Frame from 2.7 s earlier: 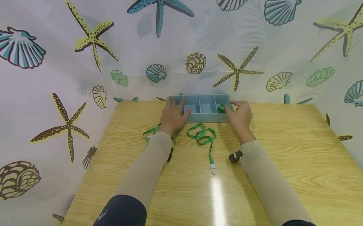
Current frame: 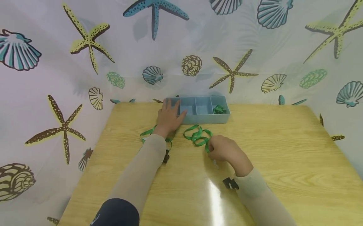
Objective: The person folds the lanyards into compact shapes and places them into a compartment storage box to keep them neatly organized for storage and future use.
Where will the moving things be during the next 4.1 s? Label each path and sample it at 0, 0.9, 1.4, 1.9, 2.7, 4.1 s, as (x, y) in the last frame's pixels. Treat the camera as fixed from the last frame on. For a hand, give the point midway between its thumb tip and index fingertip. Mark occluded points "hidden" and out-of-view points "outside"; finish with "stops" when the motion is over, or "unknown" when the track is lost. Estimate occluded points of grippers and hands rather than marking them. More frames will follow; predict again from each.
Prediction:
green lanyard with white clip: (200, 137) (197, 136) (202, 136) (199, 142) (199, 145) (194, 147)
left hand: (184, 105) (198, 116) (205, 128) (204, 131) (210, 132) (201, 132)
right hand: (214, 151) (205, 140) (207, 133) (209, 131) (208, 126) (210, 124)

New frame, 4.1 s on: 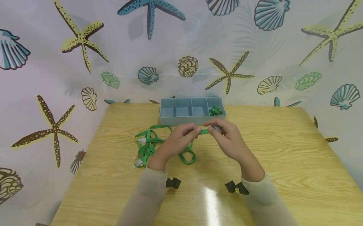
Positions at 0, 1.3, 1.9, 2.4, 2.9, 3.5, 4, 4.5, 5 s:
green lanyard with white clip: (190, 149) (202, 131) (208, 129) (214, 128) (220, 128) (224, 128) (229, 127) (235, 126) (237, 125)
left hand: (197, 134) (194, 134) (194, 134) (194, 133) (194, 134) (194, 134) (194, 134) (192, 134) (189, 132)
right hand: (206, 126) (230, 118) (244, 114) (255, 111) (261, 111) (267, 110) (275, 109) (283, 109) (286, 110)

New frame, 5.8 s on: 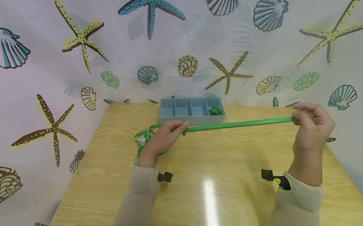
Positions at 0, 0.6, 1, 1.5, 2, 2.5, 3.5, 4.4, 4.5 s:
left hand: (187, 130) (187, 130) (186, 131) (185, 131) (183, 131) (183, 131) (183, 131) (177, 125) (176, 123)

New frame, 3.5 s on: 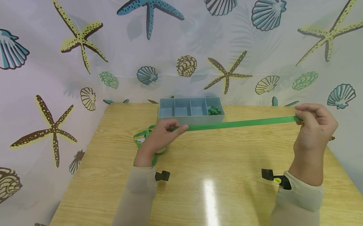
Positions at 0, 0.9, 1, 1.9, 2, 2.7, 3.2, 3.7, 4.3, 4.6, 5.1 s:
green lanyard with white clip: (238, 124) (234, 121) (233, 121) (220, 133) (218, 138) (181, 145) (190, 157) (199, 155) (200, 138) (204, 137) (206, 138)
left hand: (183, 131) (176, 124) (175, 123) (178, 127) (178, 127) (178, 131) (188, 135) (188, 136) (179, 131) stops
right hand: (293, 110) (288, 110) (286, 109) (256, 131) (248, 130) (215, 131) (195, 136) (198, 143) (206, 143) (214, 143) (215, 143)

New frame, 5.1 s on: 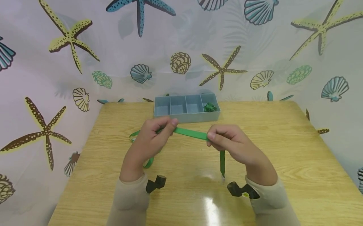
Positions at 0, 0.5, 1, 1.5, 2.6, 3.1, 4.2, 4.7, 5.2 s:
green lanyard with white clip: (201, 136) (202, 136) (202, 136) (201, 137) (201, 138) (203, 136) (222, 135) (212, 130) (208, 136)
left hand: (172, 129) (172, 127) (172, 126) (172, 126) (175, 127) (173, 125) (188, 125) (204, 130) (208, 146)
right hand: (209, 140) (212, 140) (211, 141) (209, 142) (210, 144) (213, 142) (229, 127) (215, 127) (210, 126)

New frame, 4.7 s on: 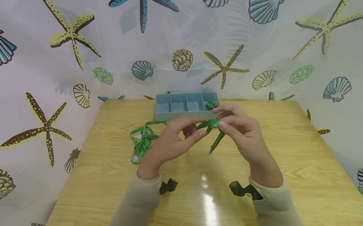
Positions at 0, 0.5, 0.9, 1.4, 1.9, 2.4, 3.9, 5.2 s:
green lanyard with white clip: (214, 129) (210, 135) (210, 129) (212, 129) (211, 130) (210, 132) (203, 131) (207, 138)
left hand: (206, 129) (209, 145) (213, 140) (213, 140) (210, 141) (211, 139) (197, 124) (206, 129)
right hand: (217, 126) (212, 125) (211, 121) (213, 118) (214, 118) (215, 116) (215, 146) (210, 148)

